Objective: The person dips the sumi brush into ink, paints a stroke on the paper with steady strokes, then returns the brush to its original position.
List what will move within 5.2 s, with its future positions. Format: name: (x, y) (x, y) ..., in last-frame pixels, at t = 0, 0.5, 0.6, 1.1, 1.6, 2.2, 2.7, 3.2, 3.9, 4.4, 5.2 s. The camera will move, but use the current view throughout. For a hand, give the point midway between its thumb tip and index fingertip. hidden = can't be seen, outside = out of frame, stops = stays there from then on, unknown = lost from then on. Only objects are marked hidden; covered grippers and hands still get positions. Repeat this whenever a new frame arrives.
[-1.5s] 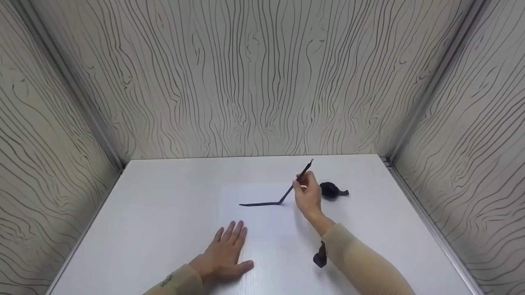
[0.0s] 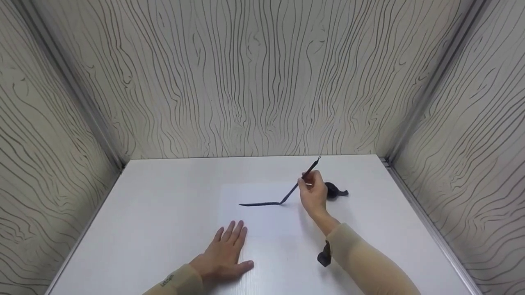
black sumi brush: (301, 180) (305, 174) (307, 173) (317, 168) (330, 163) (344, 164) (343, 175) (341, 190) (342, 205) (343, 209) (342, 210)
right hand: (307, 184) (313, 177) (314, 176) (325, 171) (337, 167) (348, 171) (349, 184) (348, 199) (350, 216) (350, 220) (349, 220)

